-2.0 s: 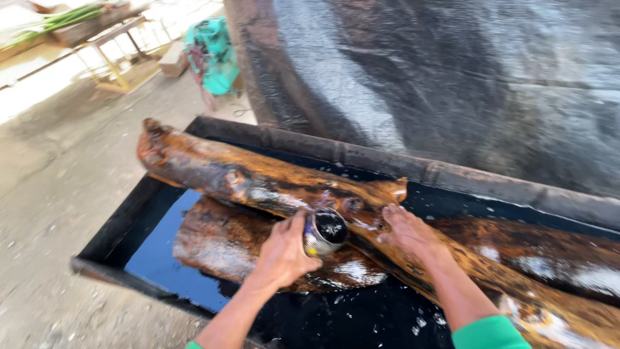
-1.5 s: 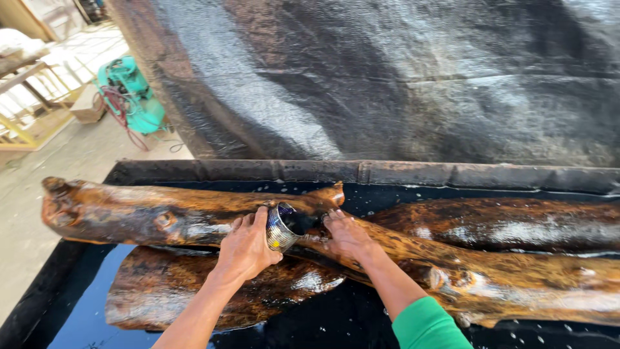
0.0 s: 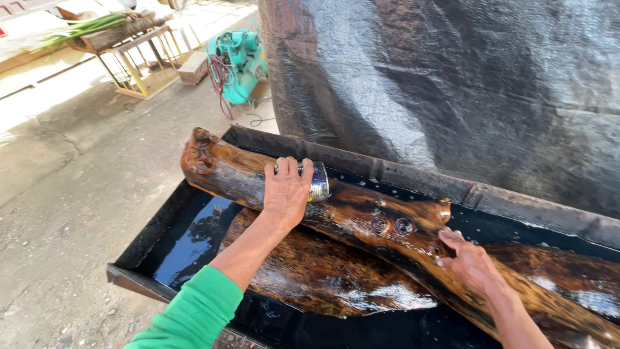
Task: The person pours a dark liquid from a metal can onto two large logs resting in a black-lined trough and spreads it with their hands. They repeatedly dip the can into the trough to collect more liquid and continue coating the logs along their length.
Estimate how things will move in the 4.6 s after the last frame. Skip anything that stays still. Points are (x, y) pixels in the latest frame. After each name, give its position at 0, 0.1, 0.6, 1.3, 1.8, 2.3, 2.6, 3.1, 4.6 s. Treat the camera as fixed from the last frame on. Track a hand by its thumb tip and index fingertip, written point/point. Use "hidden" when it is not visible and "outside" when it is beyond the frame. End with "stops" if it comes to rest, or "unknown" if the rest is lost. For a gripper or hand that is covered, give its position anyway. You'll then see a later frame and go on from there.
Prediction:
ribbed metal tin can: (310, 181) (305, 177) (277, 190) (193, 243) (201, 251) (206, 242) (196, 230) (213, 224) (212, 233)
left hand: (294, 197)/(304, 158) (289, 192)/(300, 153) (269, 213)/(264, 169) (200, 268)/(169, 229) (207, 265)/(193, 236) (211, 258)/(196, 232) (194, 255)/(185, 220) (195, 248)/(206, 201) (192, 258)/(205, 209)
right hand: (433, 262)/(435, 227) (432, 260)/(436, 225) (427, 245)/(442, 226) (346, 234)/(353, 190) (337, 234)/(357, 189) (335, 233)/(357, 189) (304, 249)/(318, 230) (274, 241)/(285, 230) (254, 250)/(273, 228)

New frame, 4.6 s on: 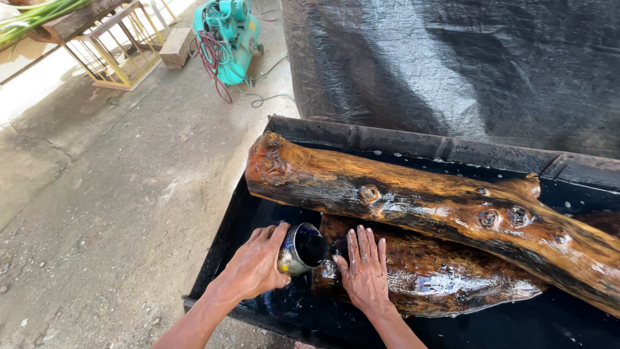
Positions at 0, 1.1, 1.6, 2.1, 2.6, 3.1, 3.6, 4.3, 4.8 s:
ribbed metal tin can: (300, 249) (326, 249) (363, 252) (350, 253) (403, 263) (409, 257) (279, 262) (286, 265) (278, 267)
left hand: (286, 281)/(285, 223) (310, 282)/(310, 219) (342, 279)/(350, 224) (328, 275)/(342, 223) (377, 279)/(396, 234) (382, 278)/(413, 227) (273, 291)/(265, 239) (273, 286)/(277, 242) (282, 290)/(269, 251)
right hand: (337, 257)/(353, 231) (351, 285)/(380, 241) (374, 284)/(403, 243) (378, 287)/(410, 248) (400, 296)/(436, 257) (431, 290)/(471, 258) (388, 295)/(423, 254) (391, 307)/(425, 256) (390, 311)/(425, 255)

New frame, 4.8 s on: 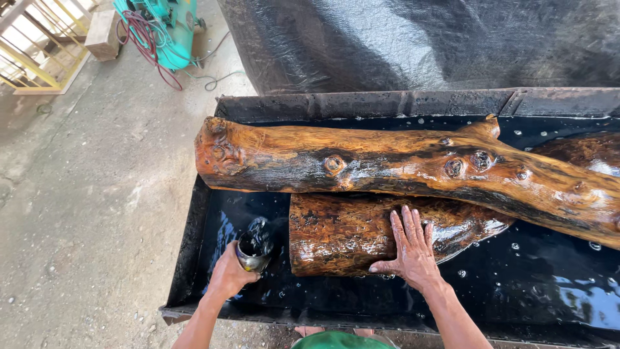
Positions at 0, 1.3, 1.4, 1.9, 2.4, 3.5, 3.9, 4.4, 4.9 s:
ribbed metal tin can: (253, 254) (272, 245) (272, 244) (275, 243) (279, 240) (275, 236) (251, 254) (261, 249) (262, 253)
left hand: (260, 276)/(241, 240) (265, 273)/(252, 219) (265, 272)/(253, 218) (265, 280)/(253, 217) (263, 272)/(259, 213) (260, 270)/(255, 209) (246, 281)/(230, 237) (253, 274)/(247, 227) (268, 278)/(254, 238)
right hand: (370, 272)/(395, 212) (364, 266)/(392, 212) (364, 266)/(392, 211) (363, 266)/(393, 212) (364, 267)/(391, 210) (367, 262)/(390, 206) (365, 259)/(385, 197) stops

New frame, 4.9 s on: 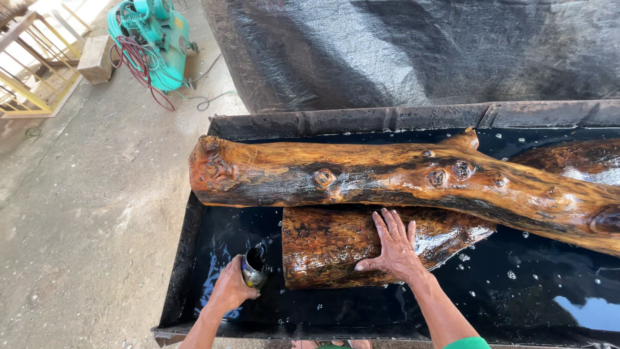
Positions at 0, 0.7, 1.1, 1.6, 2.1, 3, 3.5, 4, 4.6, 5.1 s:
ribbed metal tin can: (254, 269) (242, 259) (260, 256) (264, 254) (266, 253) (270, 250) (270, 248) (272, 246) (271, 235) (245, 266)
left hand: (261, 293)/(246, 254) (243, 290)/(226, 240) (257, 288)/(243, 231) (254, 287)/(244, 227) (263, 291)/(248, 226) (260, 283)/(256, 223) (258, 279)/(258, 225) (257, 266)/(267, 222) (259, 268)/(256, 210) (239, 290)/(234, 250)
right hand: (356, 272)/(375, 210) (327, 280)/(348, 214) (328, 280)/(349, 216) (328, 282)/(348, 215) (330, 283)/(349, 217) (323, 287)/(343, 220) stops

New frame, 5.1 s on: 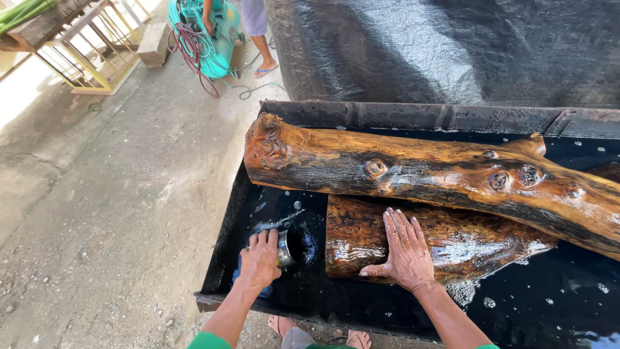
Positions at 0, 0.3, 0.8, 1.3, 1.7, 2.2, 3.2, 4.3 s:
ribbed metal tin can: (284, 249) (293, 252) (292, 253) (295, 248) (337, 243) (335, 236) (309, 233) (309, 231)
left hand: (277, 271)/(275, 232) (284, 274)/(284, 234) (298, 275)/(284, 234) (302, 280)/(280, 229) (329, 276)/(319, 218) (330, 269)/(313, 211) (302, 269)/(288, 212) (299, 266)/(289, 208)
right hand: (361, 275)/(388, 212) (360, 275)/(388, 211) (360, 275)/(388, 211) (406, 286)/(433, 220) (383, 276)/(408, 214) (383, 274)/(409, 215) (336, 278)/(354, 207) (332, 273)/(355, 206)

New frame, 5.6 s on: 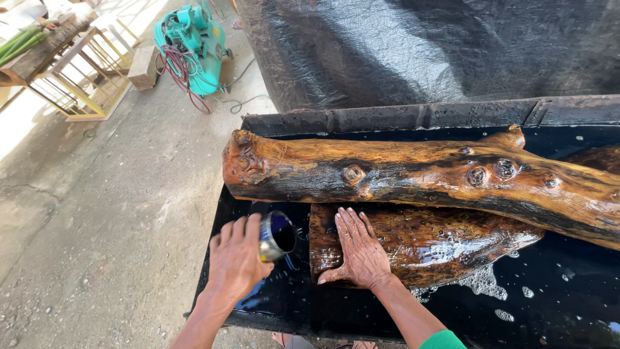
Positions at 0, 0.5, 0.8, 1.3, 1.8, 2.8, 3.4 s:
ribbed metal tin can: (275, 237) (278, 257) (289, 258) (277, 258) (306, 255) (430, 257) (460, 234)
left hand: (267, 268)/(256, 213) (276, 281)/(266, 241) (286, 283)/(277, 238) (289, 283)/(261, 245) (322, 286)/(299, 231) (428, 287)/(401, 234) (467, 256)/(433, 232)
right hand: (321, 284)/(341, 214) (321, 284)/(341, 214) (322, 285)/(341, 215) (341, 260)/(370, 214) (436, 226)/(473, 231) (484, 214)/(512, 214) (477, 228)/(484, 213)

